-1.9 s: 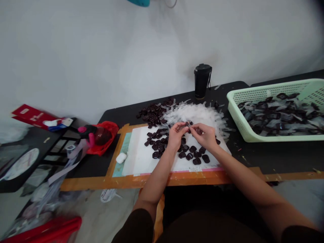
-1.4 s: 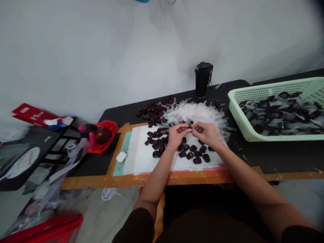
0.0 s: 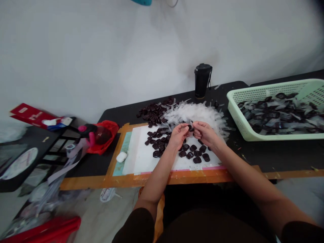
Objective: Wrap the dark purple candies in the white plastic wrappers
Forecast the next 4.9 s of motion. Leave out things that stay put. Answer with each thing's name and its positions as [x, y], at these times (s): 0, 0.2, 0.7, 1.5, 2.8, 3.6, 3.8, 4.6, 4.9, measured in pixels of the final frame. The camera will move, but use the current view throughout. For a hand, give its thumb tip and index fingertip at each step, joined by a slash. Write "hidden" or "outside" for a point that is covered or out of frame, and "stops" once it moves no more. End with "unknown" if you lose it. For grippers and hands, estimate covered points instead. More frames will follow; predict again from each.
white translucent wrapper: [192, 126] [190, 125] [190, 125] [190, 126] [189, 125] [187, 127] [186, 127] hidden hidden
left hand: [189, 127]/[188, 126] [189, 127]/[186, 125] [190, 128]/[188, 125] [190, 128]/[186, 128] [189, 126]/[188, 127] [187, 126]/[188, 129] [183, 124]/[185, 129] [176, 128]/[173, 124] [180, 126]/[179, 124]
right hand: [193, 125]/[194, 128] [192, 125]/[193, 129] [191, 126]/[191, 128] [190, 127]/[194, 129] [192, 126]/[192, 128] [188, 132]/[190, 130] [189, 132]/[190, 132] [198, 120]/[195, 119] [189, 133]/[186, 129]

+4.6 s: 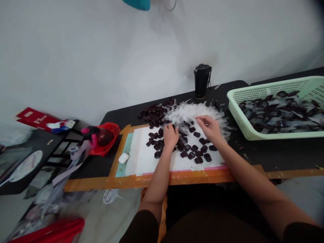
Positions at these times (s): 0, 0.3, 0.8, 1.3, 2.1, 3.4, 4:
dark purple candy: hidden hidden [189, 142] [189, 136] [185, 130] [190, 127] [186, 128]
white translucent wrapper: hidden hidden [194, 122] [195, 121] [198, 121] [192, 125] [187, 127]
left hand: [177, 129]/[174, 125] [181, 127]/[180, 124] [192, 147]/[194, 144] [191, 138]/[192, 137] [187, 128]/[187, 127] [191, 129]/[190, 125] [186, 126]/[184, 128]
right hand: [199, 121]/[195, 120] [191, 133]/[188, 130] [196, 124]/[195, 122] [197, 124]/[197, 120] [202, 118]/[202, 117] [194, 123]/[194, 125] [192, 131]/[188, 130]

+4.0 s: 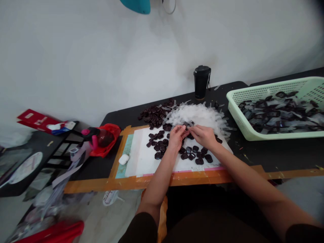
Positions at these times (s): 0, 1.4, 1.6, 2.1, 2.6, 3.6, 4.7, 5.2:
left hand: [186, 126]/[184, 128] [188, 127]/[185, 128] [188, 128]/[185, 128] [187, 127]/[185, 127] [188, 128]/[187, 128] [190, 129]/[187, 126] [189, 133]/[189, 132] [189, 132]/[188, 132]

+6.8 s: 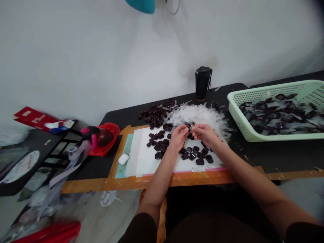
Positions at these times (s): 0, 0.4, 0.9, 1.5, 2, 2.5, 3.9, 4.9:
white translucent wrapper: [192, 126] [193, 126] [192, 126] [192, 127] [191, 126] [185, 128] hidden hidden
dark purple candy: hidden hidden hidden hidden hidden hidden [183, 132] [189, 127]
right hand: [193, 128]/[194, 131] [192, 127]/[195, 131] [193, 127]/[195, 131] [193, 128]/[195, 131] [191, 129]/[193, 129] [191, 134]/[190, 131] [193, 135]/[191, 130] [193, 127]/[192, 127]

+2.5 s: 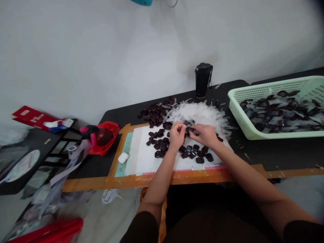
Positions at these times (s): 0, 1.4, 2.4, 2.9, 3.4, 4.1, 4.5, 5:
dark purple candy: hidden [183, 131] [188, 126] [187, 126] [189, 126] [188, 128] [192, 128] [190, 126]
left hand: [186, 126]/[187, 129] [190, 132]/[190, 127] [189, 128]/[187, 123] [189, 128]/[186, 125] [190, 127]/[189, 125] [188, 127]/[188, 127] [192, 129]/[191, 128] [189, 127]/[187, 124]
right hand: [191, 132]/[190, 130] [193, 133]/[191, 129] [193, 126]/[192, 125] [192, 130]/[190, 128] [192, 129]/[193, 130] [191, 130]/[190, 128] [194, 126]/[194, 126] [193, 126]/[194, 128]

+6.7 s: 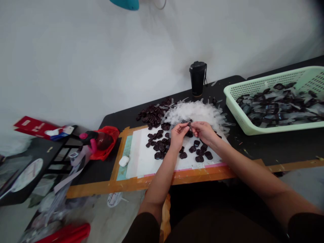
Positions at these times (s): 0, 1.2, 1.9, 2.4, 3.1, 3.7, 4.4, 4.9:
white translucent wrapper: [190, 124] [190, 123] [187, 124] [183, 126] [190, 125] hidden hidden hidden
dark purple candy: hidden hidden hidden hidden hidden [188, 134] [184, 127] [185, 126]
white translucent wrapper: hidden hidden hidden hidden hidden [201, 115] [186, 126] [186, 124]
left hand: [190, 128]/[188, 125] [188, 127]/[187, 124] [185, 126]/[187, 127] [180, 124]/[181, 126] [188, 128]/[187, 126] [190, 136]/[192, 131] [187, 127]/[185, 124] [183, 124]/[184, 122]
right hand: [191, 124]/[193, 128] [191, 124]/[192, 127] [188, 126]/[190, 129] [188, 131]/[189, 129] [188, 129]/[186, 125] [202, 112]/[201, 115] [187, 127]/[187, 127] [193, 122]/[187, 122]

